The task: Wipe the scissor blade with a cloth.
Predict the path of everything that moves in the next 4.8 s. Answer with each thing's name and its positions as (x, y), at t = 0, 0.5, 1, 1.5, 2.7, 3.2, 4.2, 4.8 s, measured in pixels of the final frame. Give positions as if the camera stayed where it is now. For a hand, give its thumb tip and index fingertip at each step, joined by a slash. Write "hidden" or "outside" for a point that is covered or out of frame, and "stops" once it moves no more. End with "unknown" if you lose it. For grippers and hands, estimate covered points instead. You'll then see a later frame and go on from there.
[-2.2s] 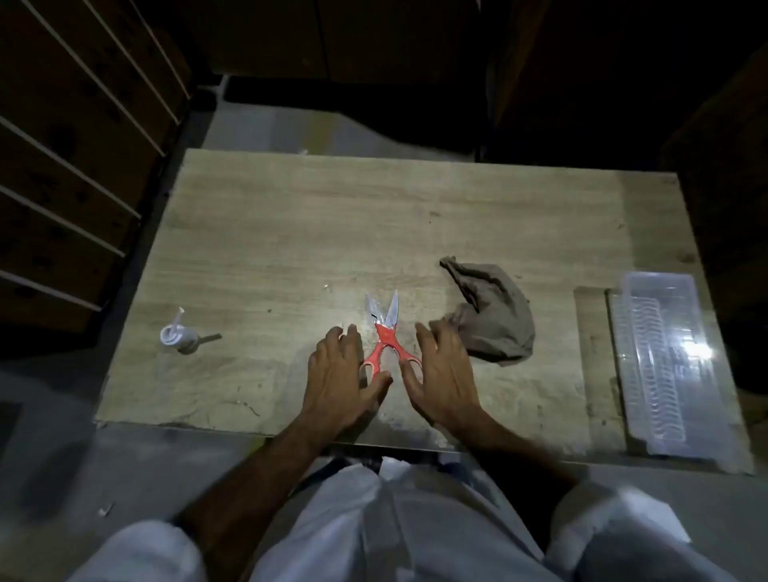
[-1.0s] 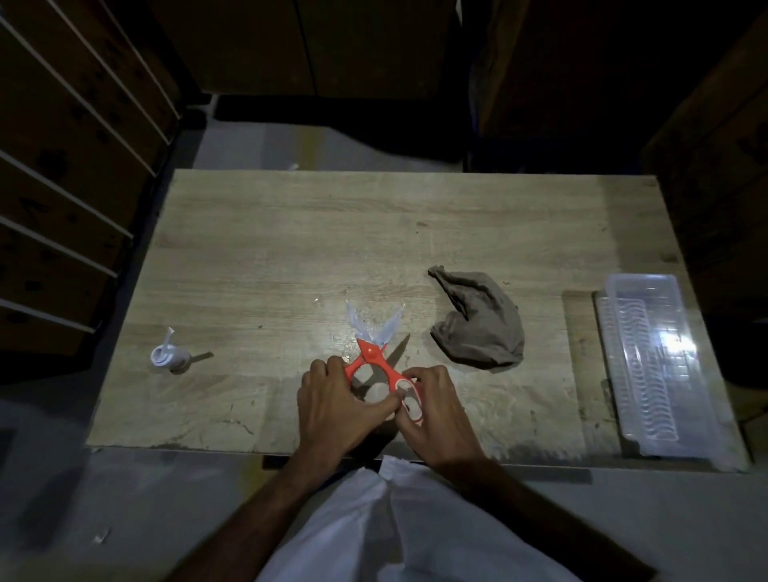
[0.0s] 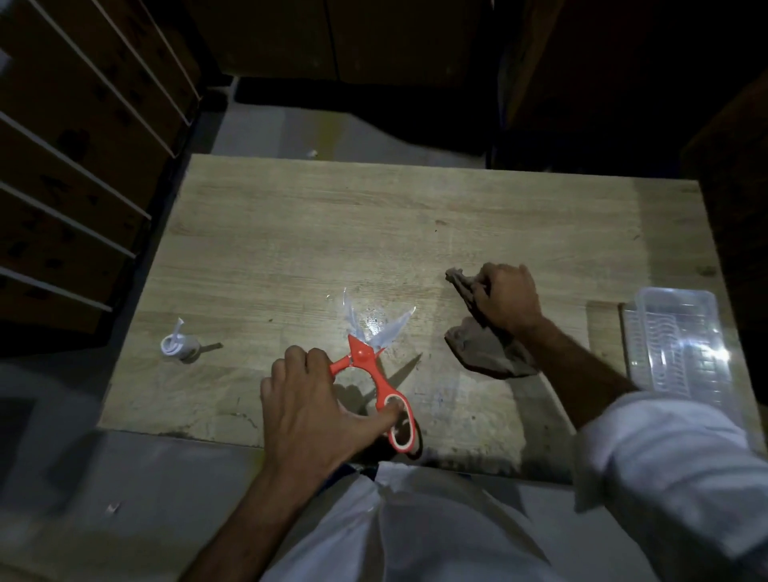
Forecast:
orange-handled scissors: (365, 360) (360, 354) (361, 365) (361, 386) (356, 391) (359, 392) (360, 399) (359, 401)
grey-brown cloth: (487, 338) (494, 403) (425, 476) (432, 484) (367, 370) (458, 412) (427, 436) (410, 431)
left hand: (396, 405)/(333, 385) (399, 405)/(329, 375) (398, 419)/(327, 387) (399, 445)/(327, 416) (394, 448)/(323, 420) (396, 448)/(323, 421) (399, 456)/(325, 425) (399, 454)/(330, 432)
right hand: (480, 283)/(482, 287) (514, 308)/(514, 302) (392, 372)/(373, 346) (420, 389)/(398, 351) (383, 393)/(371, 356) (449, 331)/(444, 314) (411, 362)/(402, 342) (388, 408)/(376, 385)

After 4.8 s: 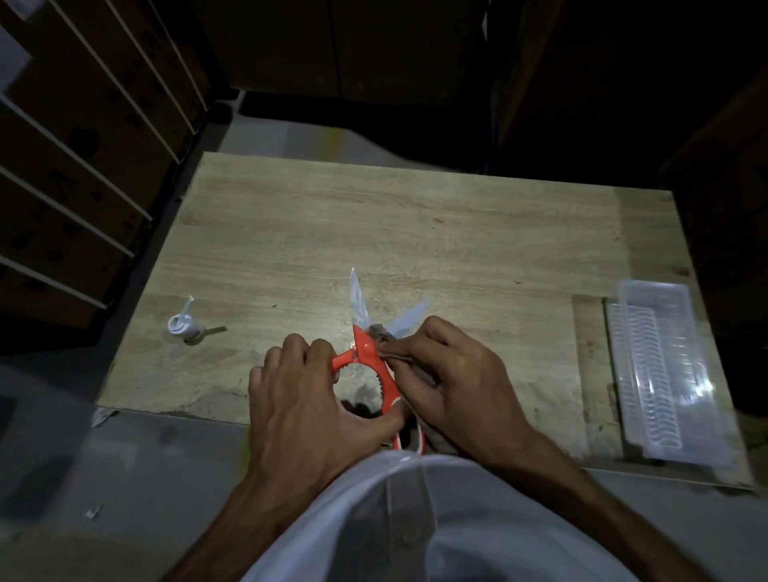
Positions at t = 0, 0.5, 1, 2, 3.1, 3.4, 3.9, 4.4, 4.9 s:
grey-brown cloth: (414, 378) (433, 364) (483, 351) (443, 383) (439, 388) (468, 387) (419, 386) (434, 362) (471, 363)
right hand: (394, 358)/(383, 338) (421, 333)/(412, 315) (486, 287)/(482, 269) (429, 315)/(425, 302) (421, 329)/(413, 314) (452, 306)/(446, 295) (390, 337)/(383, 331) (416, 319)/(413, 312) (449, 313)/(443, 297)

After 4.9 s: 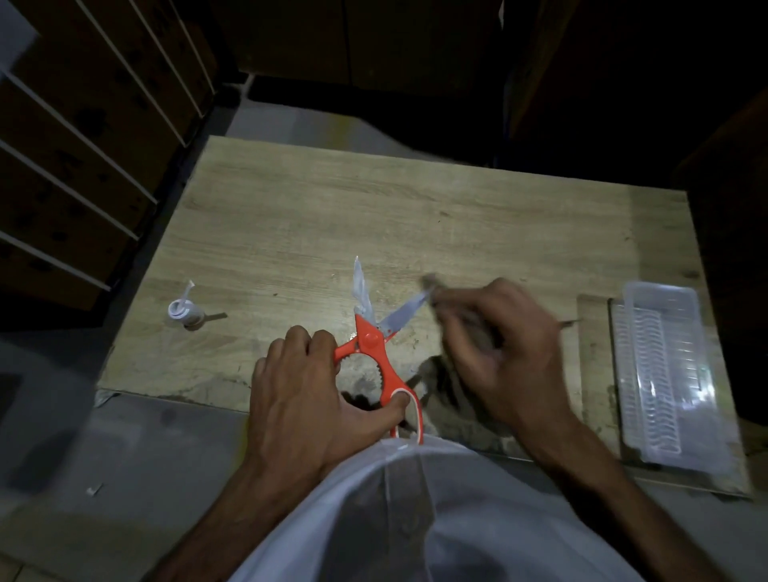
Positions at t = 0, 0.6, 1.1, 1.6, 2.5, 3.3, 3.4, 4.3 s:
grey-brown cloth: (470, 360) (441, 380) (466, 384) (427, 375) (415, 365) (485, 349) (453, 381) (485, 361)
left hand: (405, 398)/(340, 376) (404, 400)/(339, 377) (405, 398)/(338, 377) (405, 403)/(337, 379) (406, 393)/(346, 373) (407, 378)/(345, 360) (408, 377)/(347, 358) (407, 388)/(345, 369)
right hand: (450, 308)/(445, 292) (426, 321)/(418, 300) (454, 301)/(450, 287) (403, 321)/(399, 310) (393, 345)/(388, 332) (480, 271)/(477, 262) (429, 305)/(423, 292) (476, 276)/(475, 270)

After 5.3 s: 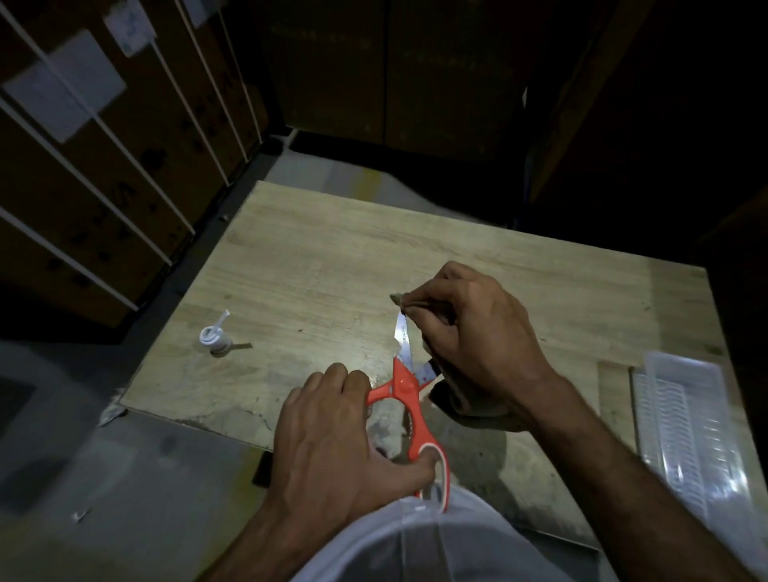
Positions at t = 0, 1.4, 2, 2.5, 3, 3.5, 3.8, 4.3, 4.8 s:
orange-handled scissors: (406, 388) (405, 386) (398, 383) (394, 385) (396, 388) (393, 381) stops
grey-brown cloth: (466, 398) (461, 353) (428, 398) (428, 397) (472, 328) (432, 416) (439, 391) (432, 412) (435, 377)
left hand: (435, 454)/(368, 415) (437, 452)/(373, 413) (427, 440)/(365, 409) (426, 445)/(362, 410) (429, 450)/(366, 414) (426, 438)/(365, 408) (433, 444)/(370, 405) (425, 434)/(365, 406) (424, 447)/(360, 409)
right hand: (415, 305)/(404, 298) (428, 269)/(425, 260) (395, 364)/(380, 347) (398, 323)/(390, 316) (454, 228)/(448, 219) (398, 358)/(388, 341) (404, 306)/(395, 299) (403, 355)/(387, 345) (392, 289)/(389, 282)

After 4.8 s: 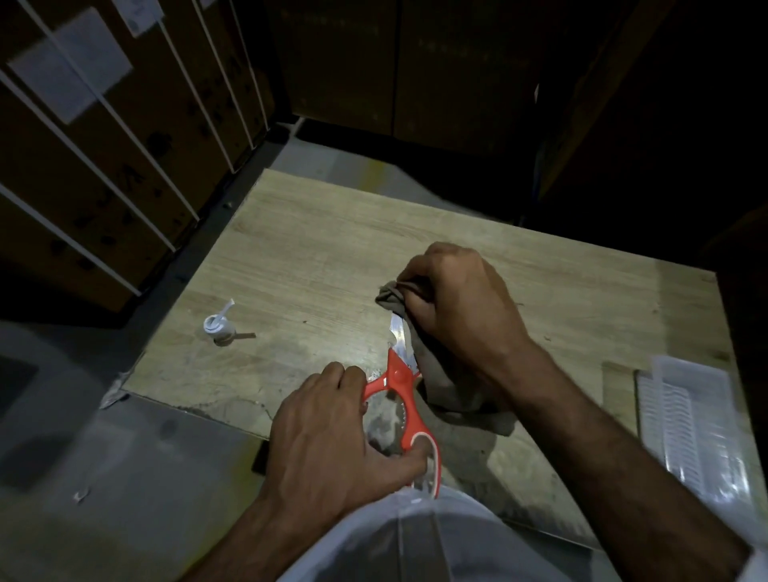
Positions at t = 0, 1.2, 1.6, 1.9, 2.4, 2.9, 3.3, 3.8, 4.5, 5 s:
orange-handled scissors: (401, 379) (390, 381) (377, 325) (407, 322) (448, 317) (436, 322) (417, 336) (412, 361) (406, 379) (406, 384)
grey-brown cloth: (444, 374) (477, 335) (453, 417) (442, 444) (444, 444) (440, 455) (442, 471) (463, 493) (508, 406) (443, 431)
left hand: (432, 445)/(368, 405) (420, 439)/(362, 408) (409, 372)/(409, 367) unknown
right hand: (403, 285)/(400, 277) (486, 247)/(483, 239) (481, 350)/(475, 352) (451, 379)/(430, 376) (468, 375)/(463, 405) (459, 387)/(459, 421) (449, 403)/(440, 427) (461, 419)/(445, 450) (536, 390)/(536, 369) (432, 383)/(423, 349)

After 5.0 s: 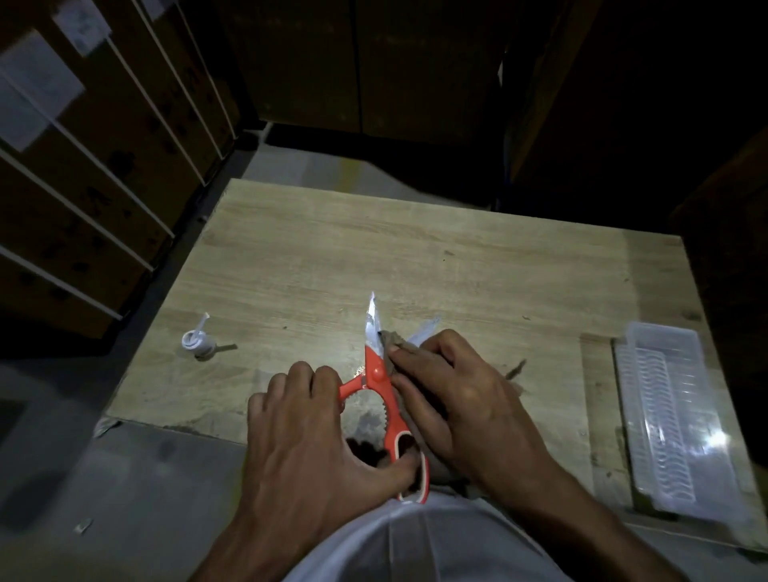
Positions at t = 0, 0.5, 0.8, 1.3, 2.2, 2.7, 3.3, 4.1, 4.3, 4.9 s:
grey-brown cloth: (414, 420) (439, 384) (459, 386) (411, 415) (495, 340) (449, 358) (422, 424) (423, 435) (433, 393) (498, 354)
left hand: (414, 453)/(344, 418) (411, 440)/(344, 407) (412, 439)/(344, 409) (410, 438)/(342, 409) (408, 433)/(341, 409) (409, 438)/(344, 413) (409, 440)/(343, 415) (414, 447)/(349, 425) (414, 451)/(349, 426) (411, 437)/(347, 418)
right hand: (400, 375)/(389, 342) (434, 357)/(414, 315) (448, 336)/(431, 304) (391, 367)/(374, 338) (503, 278)/(491, 261) (437, 323)/(426, 302) (391, 355)/(376, 337) (402, 371)/(387, 342) (417, 355)/(405, 334) (506, 280)/(492, 267)

